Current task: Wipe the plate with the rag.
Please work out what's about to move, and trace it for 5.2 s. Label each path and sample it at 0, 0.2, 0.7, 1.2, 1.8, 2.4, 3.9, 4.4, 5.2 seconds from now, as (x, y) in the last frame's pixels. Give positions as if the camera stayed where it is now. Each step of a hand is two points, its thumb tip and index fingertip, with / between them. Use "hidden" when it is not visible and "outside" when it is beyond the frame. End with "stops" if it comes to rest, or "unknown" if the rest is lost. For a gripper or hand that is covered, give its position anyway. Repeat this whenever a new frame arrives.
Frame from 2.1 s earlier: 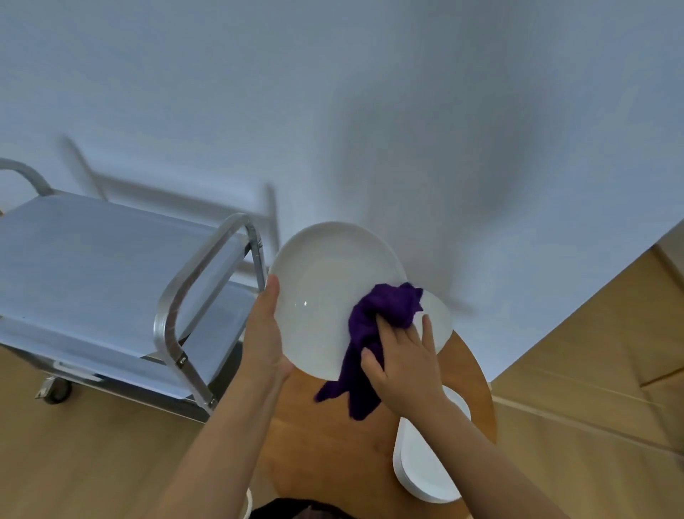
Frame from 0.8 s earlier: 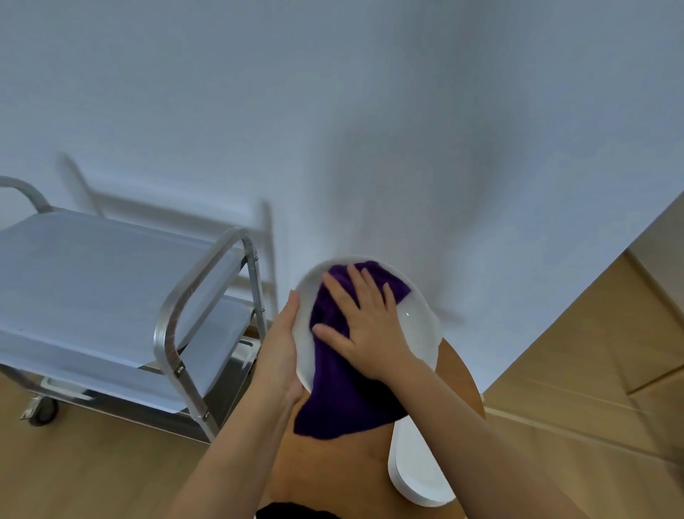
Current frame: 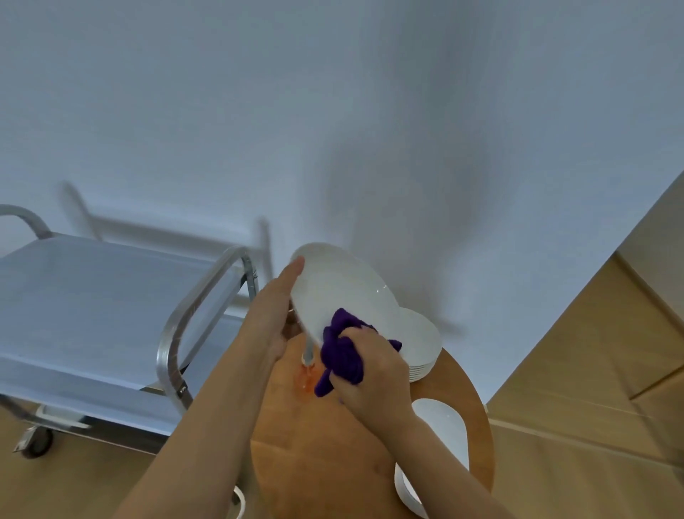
purple rag: (342, 350) (371, 333) (391, 367) (333, 282) (395, 300) (413, 310) (340, 366) (395, 401) (401, 423)
round white plate: (344, 302) (353, 291) (347, 300) (329, 318) (333, 282) (344, 322) (320, 321) (312, 361) (341, 418)
left hand: (304, 255)/(315, 270) (308, 245)/(301, 252) (278, 267)/(302, 271) (311, 273)/(311, 304) (239, 229)/(282, 273) (286, 269)/(325, 269) (317, 301)/(341, 303) (267, 327)/(291, 322) (360, 443)/(368, 417)
right hand: (321, 373)/(335, 331) (361, 315)/(384, 293) (398, 314)/(385, 312) (315, 275)/(346, 223) (389, 240)/(393, 236) (386, 271)/(394, 243) (338, 344)/(332, 291) (396, 375)/(408, 340) (405, 410)/(415, 380)

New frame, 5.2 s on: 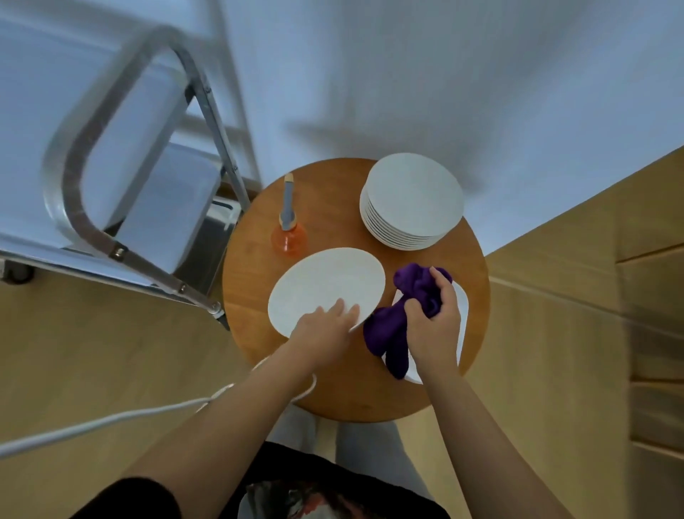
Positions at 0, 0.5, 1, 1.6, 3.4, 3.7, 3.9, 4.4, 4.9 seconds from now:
purple rag: (401, 314) (420, 299) (442, 273) (475, 256) (313, 202) (359, 221) (319, 247) (313, 215) (384, 203)
round white plate: (326, 292) (335, 292) (338, 301) stops
round white plate: (415, 195) (415, 195) (415, 195) (413, 196) (326, 134) (347, 167) (357, 170) (324, 158) (347, 153)
left hand: (347, 323)/(359, 294) (355, 331)/(364, 299) (388, 293)/(369, 291) (374, 209)/(374, 217) (137, 18)/(214, 63) (185, 44)/(233, 85) (210, 50)/(261, 106) (212, 70)/(247, 91) (192, 38)/(282, 74)
right hand: (409, 300)/(429, 265) (423, 288)/(439, 255) (445, 266)/(454, 233) (473, 249)/(491, 216) (285, 260)/(292, 175) (323, 274)/(340, 182) (243, 348)/(275, 198) (313, 278)/(292, 211) (366, 243)/(364, 144)

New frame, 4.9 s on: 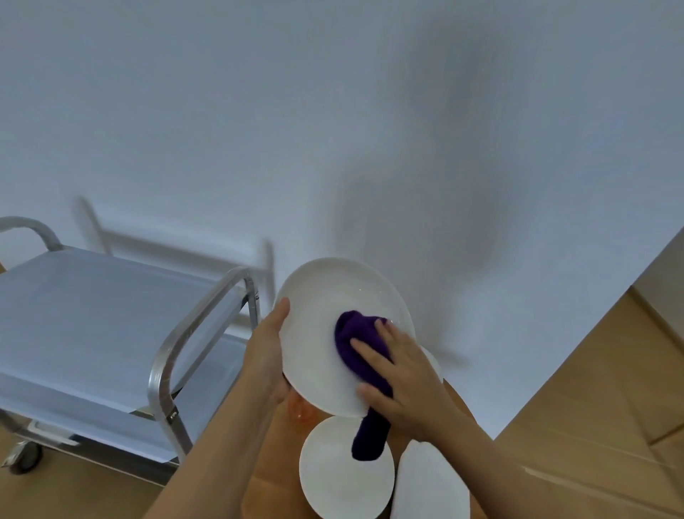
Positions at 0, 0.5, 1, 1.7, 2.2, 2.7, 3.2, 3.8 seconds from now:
purple rag: (363, 358) (328, 331) (366, 361) (424, 356) (349, 304) (370, 330) (391, 321) (375, 336)
round white plate: (346, 336) (366, 328) (330, 321) (335, 316) (334, 351) (336, 346) (353, 331) (346, 346)
left hand: (289, 298)/(319, 307) (313, 287)/(335, 289) (275, 256)/(307, 289) (262, 272)/(276, 308) (307, 291)/(314, 332) (282, 290)/(291, 333) (292, 290)/(310, 315) (287, 287)/(316, 291)
right hand: (356, 380)/(352, 332) (316, 327)/(315, 281) (338, 375)/(346, 325) (452, 324)/(435, 331) (330, 304)/(334, 256) (374, 292)/(397, 266) (394, 318)/(407, 300) (376, 336)/(413, 302)

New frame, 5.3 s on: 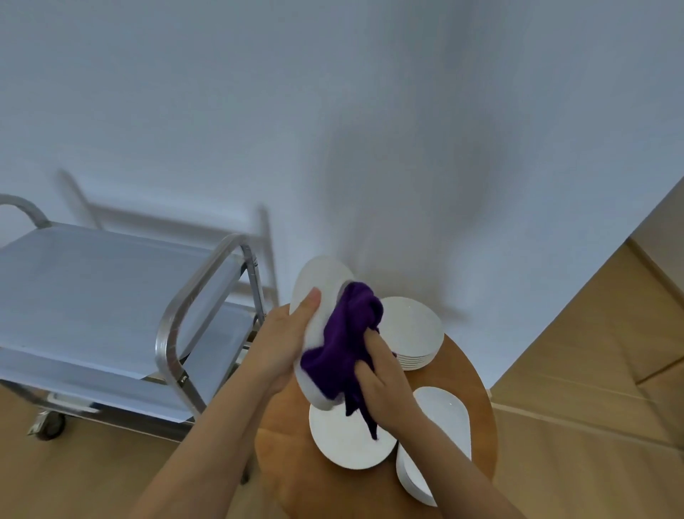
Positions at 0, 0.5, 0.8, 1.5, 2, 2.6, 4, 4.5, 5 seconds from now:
purple rag: (344, 345) (408, 391) (431, 405) (445, 407) (444, 404) (442, 376) (431, 336) (367, 297) (385, 322)
round white plate: (326, 330) (361, 366) (359, 390) (356, 423) stops
round white plate: (408, 326) (408, 326) (408, 326) (408, 326) (408, 326) (407, 321) (402, 320) (382, 314) (361, 302)
left hand: (318, 291)/(332, 303) (380, 367)/(372, 390) (396, 403)/(391, 380) (391, 474)/(389, 446) (390, 457)/(381, 428) (385, 331)/(385, 352) (364, 320)/(366, 318) (335, 307)/(348, 299) (303, 291)/(343, 281)
right hand: (352, 360)/(341, 341) (417, 395)/(429, 347) (439, 405)/(434, 368) (451, 401)/(449, 375) (450, 400)/(448, 373) (446, 373)/(449, 350) (412, 330)/(436, 310) (352, 296)/(348, 277) (371, 345)/(359, 318)

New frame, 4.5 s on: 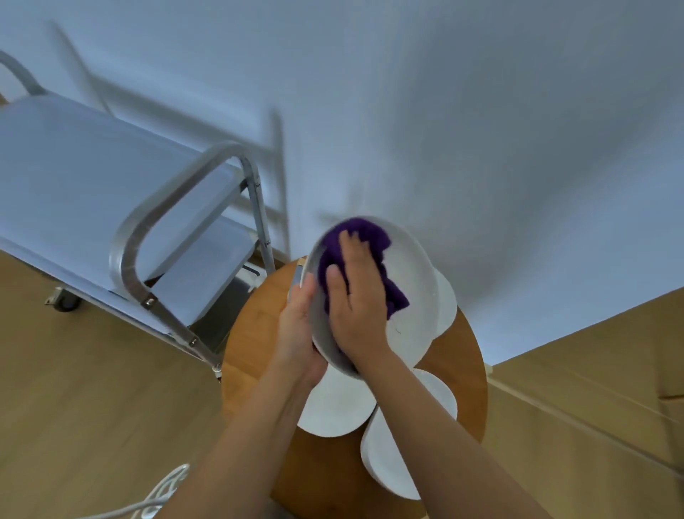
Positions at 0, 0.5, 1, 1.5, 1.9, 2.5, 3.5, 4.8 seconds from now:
purple rag: (358, 268) (371, 310) (381, 210) (356, 288) (382, 308) (363, 206) (425, 311) (405, 198)
round white plate: (371, 297) (337, 283) (379, 256) (343, 229) (377, 249) (394, 268) (376, 260) (356, 274)
left hand: (310, 274)/(335, 263) (261, 247)/(322, 244) (296, 196)/(355, 200) (248, 165)/(318, 174) (300, 178)/(356, 195) (293, 208)/(346, 195) (313, 157)/(334, 188) (319, 194)/(325, 243)
right hand: (336, 263)/(342, 235) (342, 339)/(339, 295) (347, 191)/(366, 149) (320, 355)/(318, 277) (339, 352)/(343, 299) (328, 224)/(335, 165) (376, 296)/(398, 252) (372, 207)/(395, 162)

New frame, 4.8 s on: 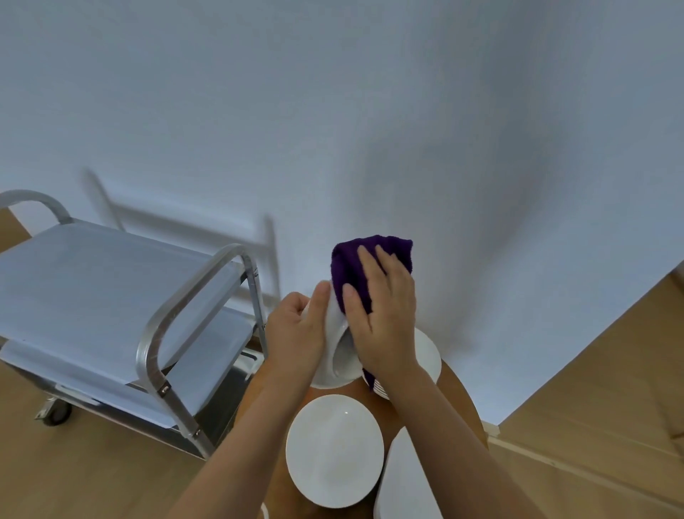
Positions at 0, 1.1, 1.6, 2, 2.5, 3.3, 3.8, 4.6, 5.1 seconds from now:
purple rag: (369, 273) (442, 319) (441, 323) (375, 335) (401, 317) (387, 368) (394, 416) (413, 438) (414, 446)
round white plate: (344, 326) (366, 317) (367, 326) (348, 287) (361, 318) (355, 335) (350, 333) (328, 433) (332, 452)
left hand: (314, 276)/(321, 309) (304, 266)/(346, 283) (324, 281)/(347, 281) (344, 284)/(353, 285) (364, 305)/(367, 302) (365, 329)/(370, 345) (373, 400)/(374, 340) (287, 454)/(286, 449) (299, 480)/(290, 481)
right hand: (349, 281)/(360, 251) (418, 296)/(421, 272) (421, 295)/(430, 278) (355, 325)/(391, 300) (394, 275)/(396, 262) (383, 312)/(370, 322) (390, 352)/(382, 348) (423, 371)/(412, 392) (429, 396)/(411, 405)

